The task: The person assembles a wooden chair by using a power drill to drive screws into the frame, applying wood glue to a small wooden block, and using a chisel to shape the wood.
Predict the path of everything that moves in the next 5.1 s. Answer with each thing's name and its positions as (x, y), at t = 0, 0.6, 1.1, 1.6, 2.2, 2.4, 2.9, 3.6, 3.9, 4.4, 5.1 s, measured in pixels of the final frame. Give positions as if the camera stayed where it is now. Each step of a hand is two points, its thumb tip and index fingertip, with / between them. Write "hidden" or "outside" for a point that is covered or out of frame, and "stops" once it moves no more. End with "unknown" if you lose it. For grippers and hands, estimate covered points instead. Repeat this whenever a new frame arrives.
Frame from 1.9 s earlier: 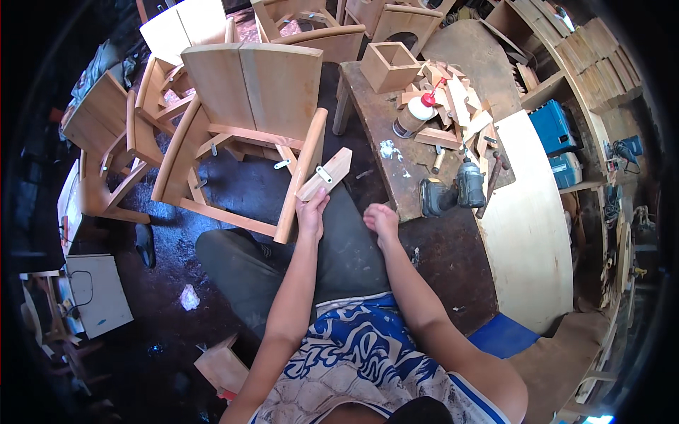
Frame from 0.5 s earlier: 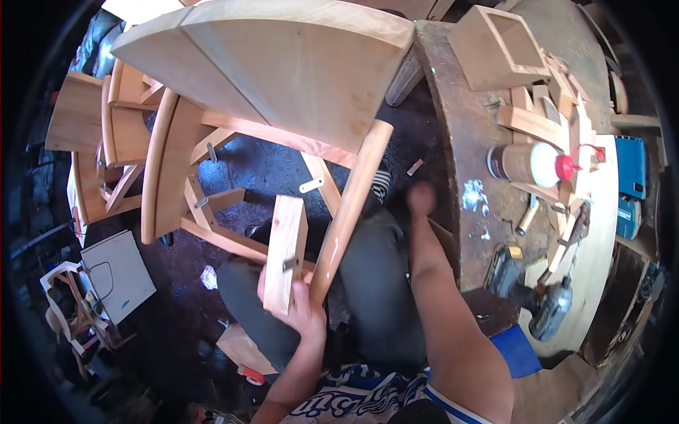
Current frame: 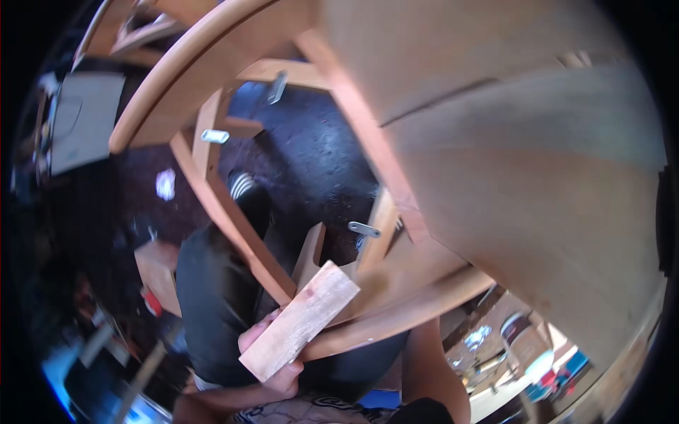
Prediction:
wooden block with metal tab: (300, 321) (320, 335) (321, 337) (320, 337) (295, 295) (313, 298) (341, 323) (418, 370) (420, 368) (415, 370) (406, 370)
small thin wood strip: hidden hidden hidden hidden (444, 245) (480, 293) (471, 319) (472, 334) stops
left hand: (293, 366)/(255, 319) (308, 371)/(272, 340) (314, 376)/(274, 341) (318, 377)/(276, 342) (287, 323)/(270, 290) (303, 322)/(288, 289) (328, 339)/(314, 307) (402, 377)/(422, 360) (401, 373)/(418, 358) (396, 377)/(413, 362) (389, 376)/(404, 361)
right hand: (431, 246)/(430, 247) (438, 245)/(436, 245) (436, 244)/(434, 244) (432, 241)/(429, 242) (442, 254)/(437, 248) (464, 294)/(463, 286) (453, 316)/(449, 310) (449, 393)/(464, 390) (481, 369)/(485, 360) (492, 353)/(496, 348) (535, 388)/(540, 376)

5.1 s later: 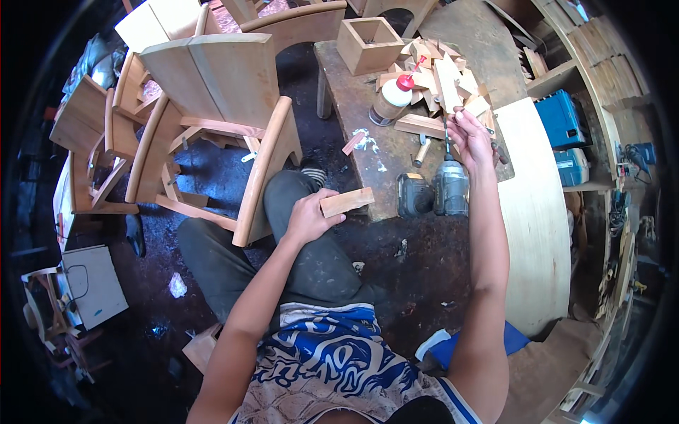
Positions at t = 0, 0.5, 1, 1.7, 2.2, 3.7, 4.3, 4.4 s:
cordless power drill: (443, 190) (443, 190) (443, 190) (454, 198) (465, 224) (439, 208) stops
right hand: (459, 114)/(454, 108) (447, 112)/(439, 108) (456, 142)/(448, 130) (434, 199)/(444, 190) (460, 241)/(460, 228) (441, 228)/(438, 209) stops

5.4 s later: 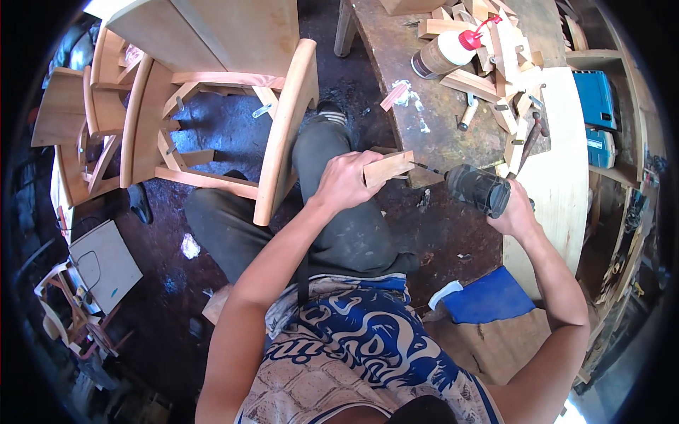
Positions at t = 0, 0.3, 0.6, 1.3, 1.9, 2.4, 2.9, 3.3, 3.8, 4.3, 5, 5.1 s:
cordless power drill: (480, 191) (483, 189) (483, 188) (474, 186) (472, 187) (466, 187) (466, 187) (463, 186) (463, 184) (465, 181) (468, 177) (469, 177)
right hand: (488, 204)/(482, 188) (488, 204)/(488, 193) (489, 202)/(487, 192) (483, 201)/(475, 179) (478, 196)/(476, 182) (472, 198)/(470, 171) (470, 198)/(474, 178) (469, 196)/(471, 175) (470, 192)/(470, 175) (469, 197)/(472, 184) stops

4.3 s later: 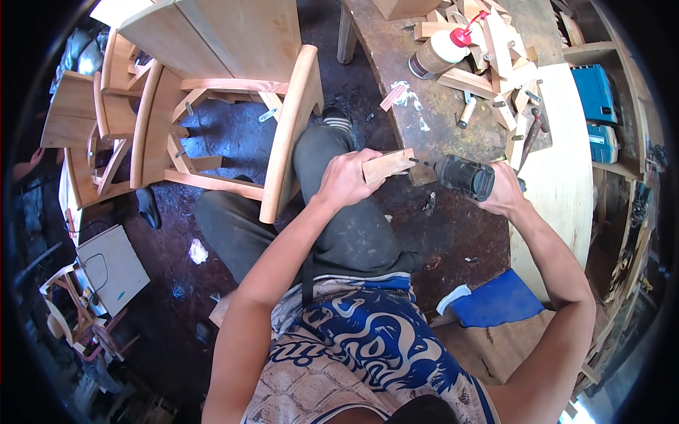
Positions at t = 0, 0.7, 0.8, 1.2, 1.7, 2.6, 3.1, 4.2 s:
wooden block with metal tab: (388, 165) (387, 165) (388, 165) (387, 164) (385, 163) (364, 143) (327, 139) (393, 158)
cordless power drill: (467, 177) (470, 175) (471, 174) (469, 177) (475, 174) (507, 155) (494, 152) (501, 158)
left hand: (380, 180)/(377, 157) (379, 181)/(378, 157) (379, 181)/(378, 158) (380, 180)/(377, 156) (380, 179)/(375, 156) (324, 146)/(348, 144) (297, 167)/(314, 154) (377, 181)/(369, 157)
right hand: (470, 191)/(473, 179) (469, 193)/(472, 177) (469, 194)/(471, 176) (468, 193)/(471, 178) (468, 193)/(469, 173) (488, 151)/(500, 143) (473, 154)/(485, 149) (442, 116)/(440, 118)

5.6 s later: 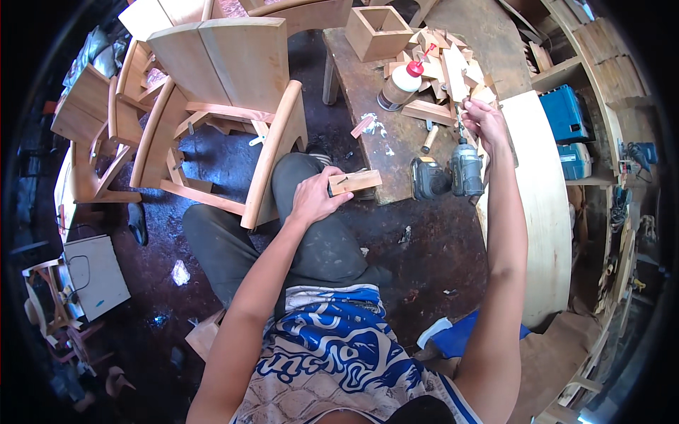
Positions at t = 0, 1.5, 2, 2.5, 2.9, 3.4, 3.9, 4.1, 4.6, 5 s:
cordless power drill: (458, 173) (458, 173) (463, 176) (460, 209) (447, 197) (445, 195) (444, 194) (442, 191) (440, 183) (436, 188)
right hand: (467, 104)/(466, 99) (462, 158)/(456, 147) (444, 177)/(454, 171) (456, 225)/(456, 208) (446, 217)/(444, 199) (444, 214)/(441, 195) (444, 212)/(441, 195) (443, 210)/(440, 190) (446, 200)/(441, 184) (450, 206)/(446, 195)

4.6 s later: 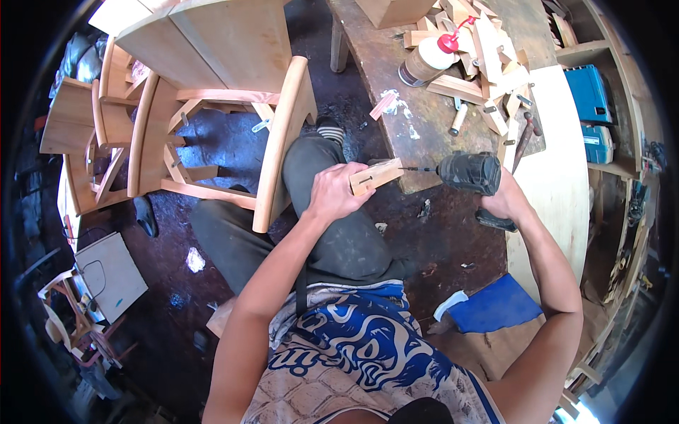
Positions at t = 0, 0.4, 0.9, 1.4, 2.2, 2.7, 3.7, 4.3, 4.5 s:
cordless power drill: (472, 177) (469, 184) (470, 183) (467, 182) (462, 181) (458, 185) (458, 176) stops
right hand: (477, 194)/(471, 175) (481, 202)/(477, 188) (486, 198)/(480, 189) (478, 200)/(477, 186) (474, 193)/(463, 169) (468, 195)/(461, 170) (465, 187)/(465, 170) (459, 201)/(461, 182) (455, 199)/(458, 180)

